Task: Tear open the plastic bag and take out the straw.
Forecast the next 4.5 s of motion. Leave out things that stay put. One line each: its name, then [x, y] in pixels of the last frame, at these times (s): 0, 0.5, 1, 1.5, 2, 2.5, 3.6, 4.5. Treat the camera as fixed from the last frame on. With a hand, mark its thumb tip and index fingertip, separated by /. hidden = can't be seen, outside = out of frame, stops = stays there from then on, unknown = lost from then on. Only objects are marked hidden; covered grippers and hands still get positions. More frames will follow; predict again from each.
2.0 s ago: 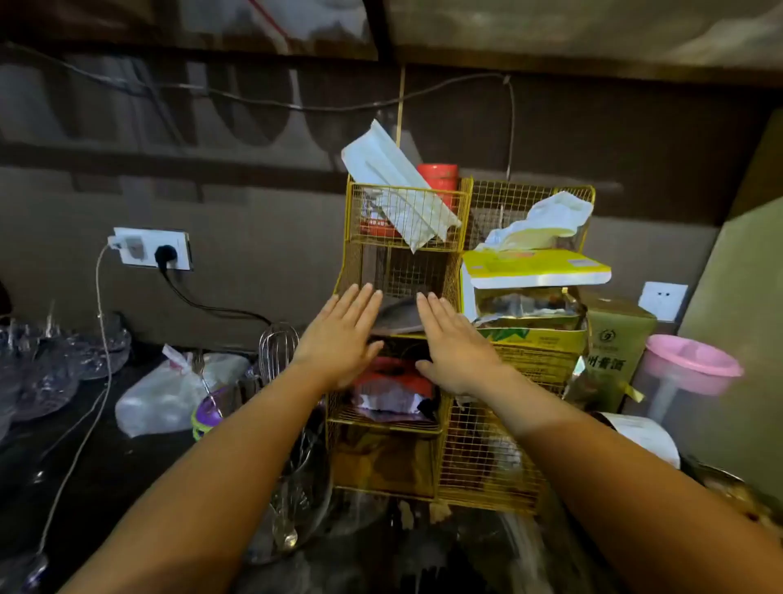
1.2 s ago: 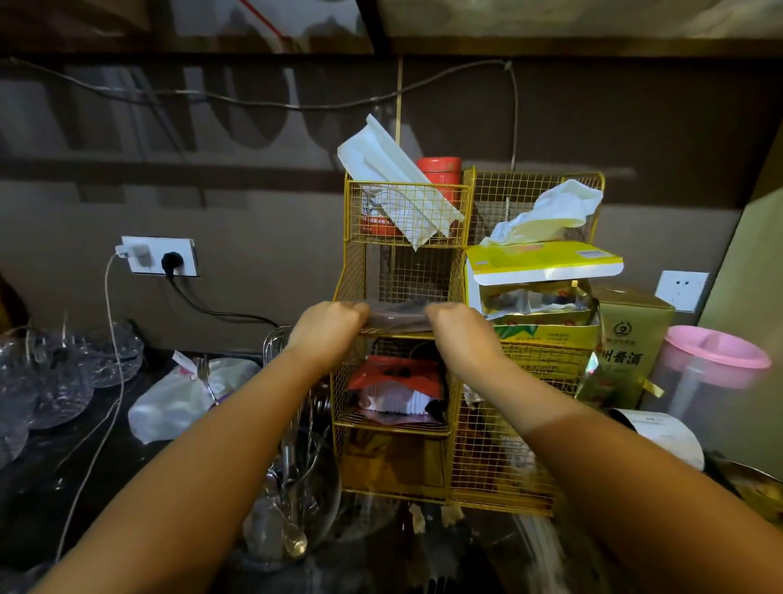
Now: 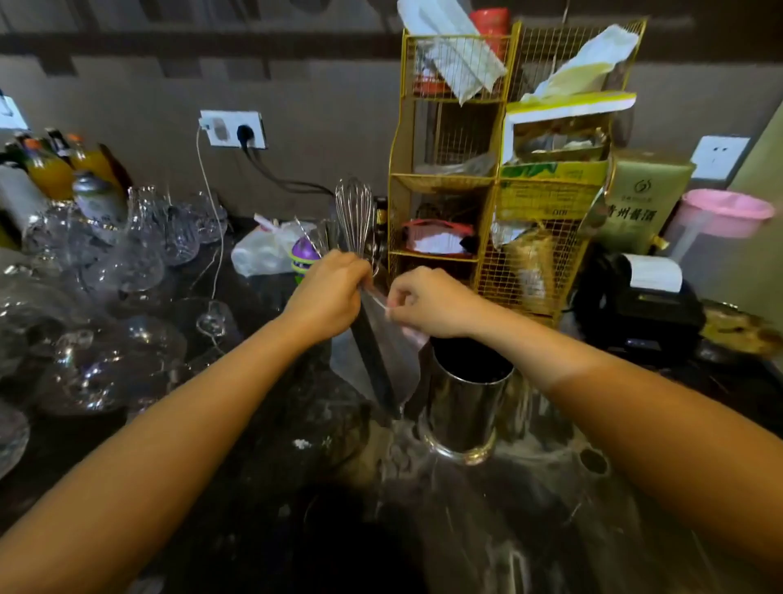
clear plastic zip bag: [376, 350] [373, 433] [380, 436] [385, 422] [380, 423] [379, 428] [381, 422] [386, 430]
bunch of black straws: [372, 354] [374, 458] [378, 463] [385, 447] [384, 445] stops
left hand: [350, 283]/[362, 288] [377, 351]/[369, 387] [395, 359]/[394, 393] [396, 353]/[399, 380] [387, 360]/[393, 376] [404, 378]/[400, 385] [389, 356]/[400, 372] [399, 385]/[401, 398]
right hand: [389, 309]/[391, 316] [358, 394]/[367, 397] [364, 382]/[369, 398] [374, 378]/[374, 383] [374, 381]/[391, 375] [372, 359]/[374, 378] [393, 363]/[392, 376] [377, 367]/[378, 385]

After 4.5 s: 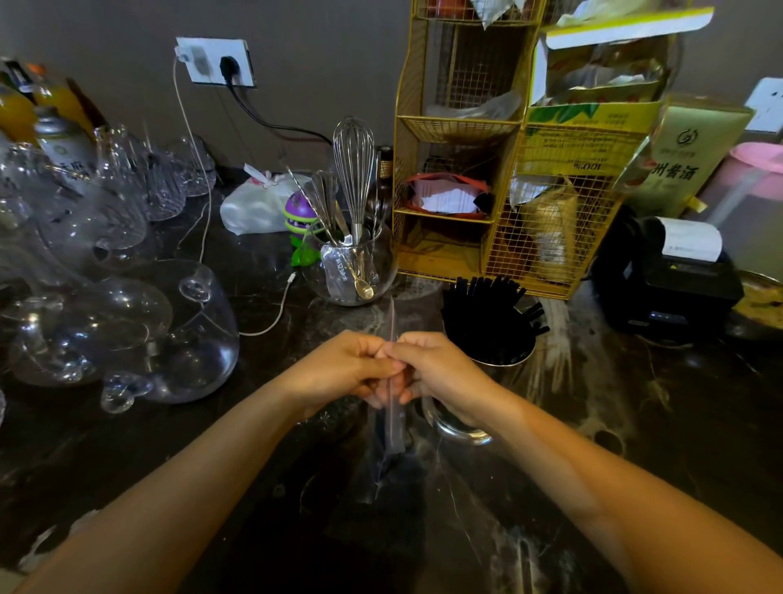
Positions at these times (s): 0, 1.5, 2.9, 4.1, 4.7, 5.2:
clear plastic zip bag: [389, 416] [341, 366] [429, 252] [497, 189] [500, 180] [488, 189]
bunch of black straws: [380, 435] [335, 365] [436, 243] [483, 203] [485, 197] [474, 222]
left hand: [404, 365]/[407, 381] [308, 285]/[300, 295] [397, 160]/[385, 131] [490, 186]/[503, 153] [488, 163]/[504, 145] [483, 181]/[491, 155]
right hand: [380, 345]/[380, 366] [402, 339]/[423, 368] [455, 245]/[423, 197] [501, 206]/[498, 162] [516, 221]/[522, 210] [518, 244]/[526, 245]

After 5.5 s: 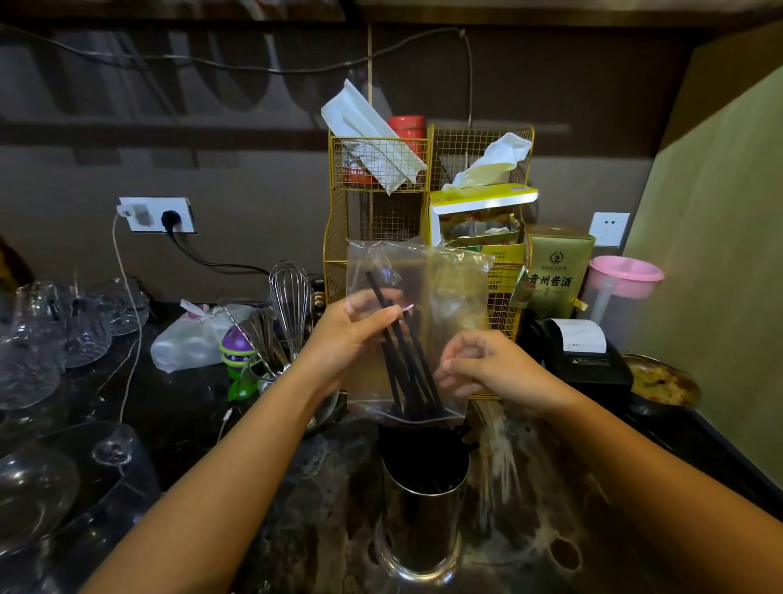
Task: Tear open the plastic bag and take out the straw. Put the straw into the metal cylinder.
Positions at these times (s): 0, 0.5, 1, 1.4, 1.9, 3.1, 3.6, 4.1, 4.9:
clear plastic zip bag: [412, 331] [427, 305] [430, 259] [412, 185] [324, 132] [239, 550] outside [273, 580] [273, 580]
bunch of black straws: [405, 360] [416, 362] [397, 410] stops
left hand: [398, 309]/[406, 295] [392, 254]/[413, 256] [387, 206]/[409, 205] [372, 180]/[381, 170] [299, 202]/[309, 196] [206, 556]/[204, 573] outside/[198, 586] [286, 552]/[283, 527] [310, 450]/[313, 466]
right hand: [437, 362]/[438, 363] [451, 329]/[451, 331] [458, 281]/[459, 285] [449, 200]/[453, 201] [373, 157]/[377, 159] [275, 542]/[288, 506] [293, 564]/[311, 555] [320, 541]/[316, 535] [345, 500]/[346, 480]

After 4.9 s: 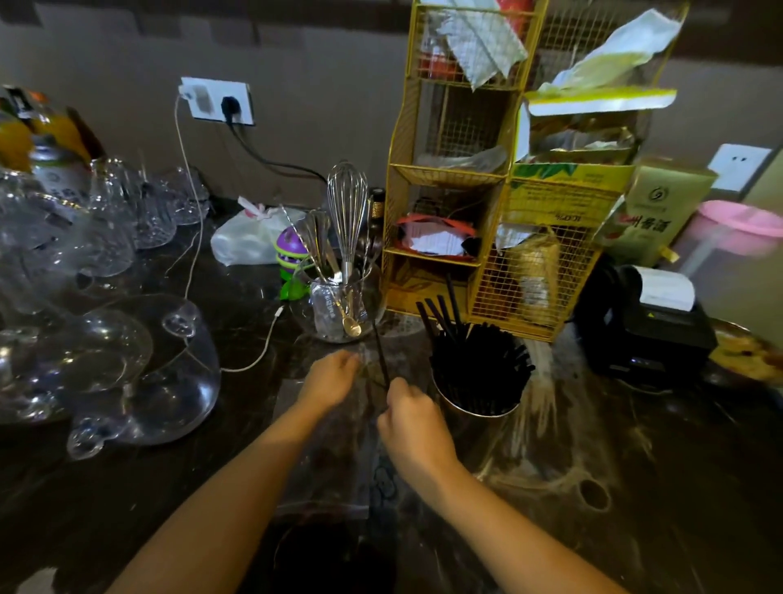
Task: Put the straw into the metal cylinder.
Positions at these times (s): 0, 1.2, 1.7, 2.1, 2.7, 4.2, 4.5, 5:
bunch of black straws: [445, 331] [445, 331] [445, 331] [445, 331] [444, 315] [492, 235] [528, 229] [503, 274]
single black straw: [383, 364] [506, 276] [491, 335] hidden hidden hidden hidden hidden
left hand: [356, 355]/[356, 370] [512, 242]/[541, 181] [496, 310]/[509, 302] [467, 282]/[487, 245] [442, 317]/[436, 308] [484, 242]/[470, 250] [553, 174]/[552, 121] [522, 232]/[532, 225]
right hand: [388, 404]/[389, 387] [488, 273]/[499, 247] [485, 346]/[481, 347] [495, 317]/[471, 286] [430, 336]/[446, 328] [490, 250]/[496, 236] [508, 228]/[517, 248] [487, 279]/[485, 283]

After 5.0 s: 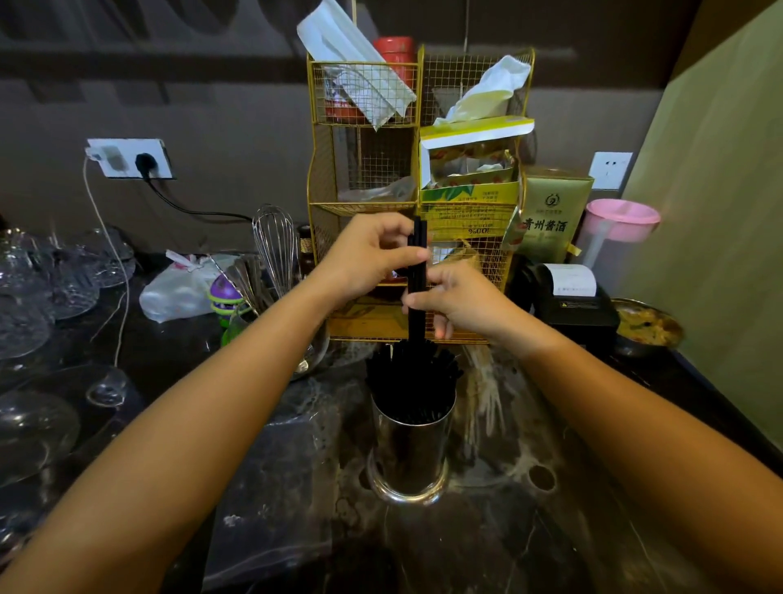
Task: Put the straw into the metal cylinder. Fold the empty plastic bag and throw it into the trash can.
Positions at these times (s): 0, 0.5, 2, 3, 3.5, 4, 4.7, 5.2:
clear plastic zip bag: [272, 497] [272, 497] [272, 497] [272, 497] [272, 497] [264, 483] [286, 473] [288, 480]
bunch of black straws: [417, 291] [413, 321] hidden hidden hidden hidden hidden hidden
left hand: [422, 253]/[427, 246] [423, 305]/[426, 261] [332, 307]/[320, 256] [219, 562]/[240, 494] [239, 512]/[256, 493] [238, 505]/[245, 482] [250, 490]/[246, 481] [281, 512]/[291, 466]
right hand: [402, 298]/[403, 302] [414, 295]/[415, 259] [327, 312]/[351, 261] [315, 532]/[286, 493] [312, 526]/[290, 481] [315, 489]/[314, 510] [335, 470]/[335, 439] [319, 510]/[316, 462]

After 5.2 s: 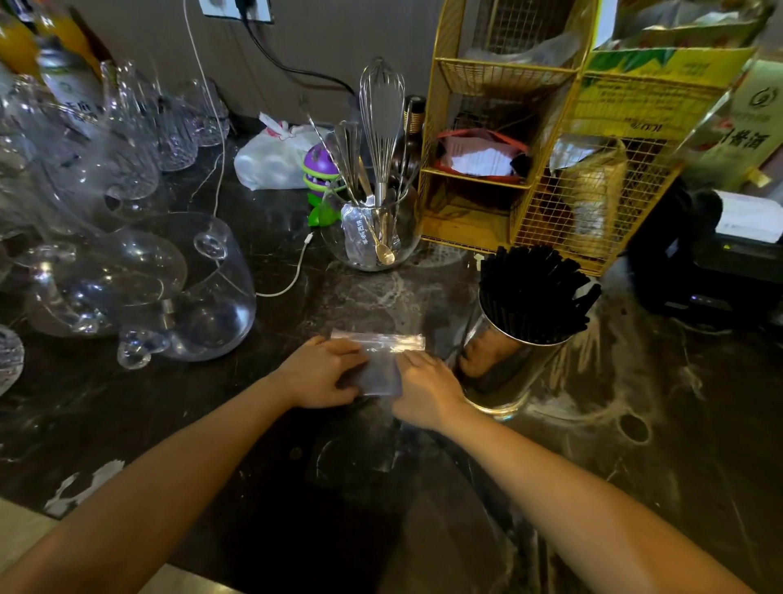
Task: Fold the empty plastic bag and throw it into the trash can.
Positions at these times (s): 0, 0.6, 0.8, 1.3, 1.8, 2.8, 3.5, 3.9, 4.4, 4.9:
clear plastic zip bag: [377, 364] [378, 345] [377, 341] [375, 344] [372, 356] [363, 366] [579, 572] outside outside outside
left hand: [358, 389]/[370, 351] [355, 359]/[377, 342] [349, 359]/[380, 339] [340, 353]/[369, 343] [340, 358]/[347, 332] [334, 357]/[329, 361] [475, 512]/[490, 504] outside outside outside
right hand: [394, 396]/[394, 354] [411, 364]/[399, 349] [403, 365]/[376, 341] [406, 365]/[392, 359] [406, 352]/[403, 338] [390, 362]/[395, 357] [595, 504]/[590, 503] outside outside outside

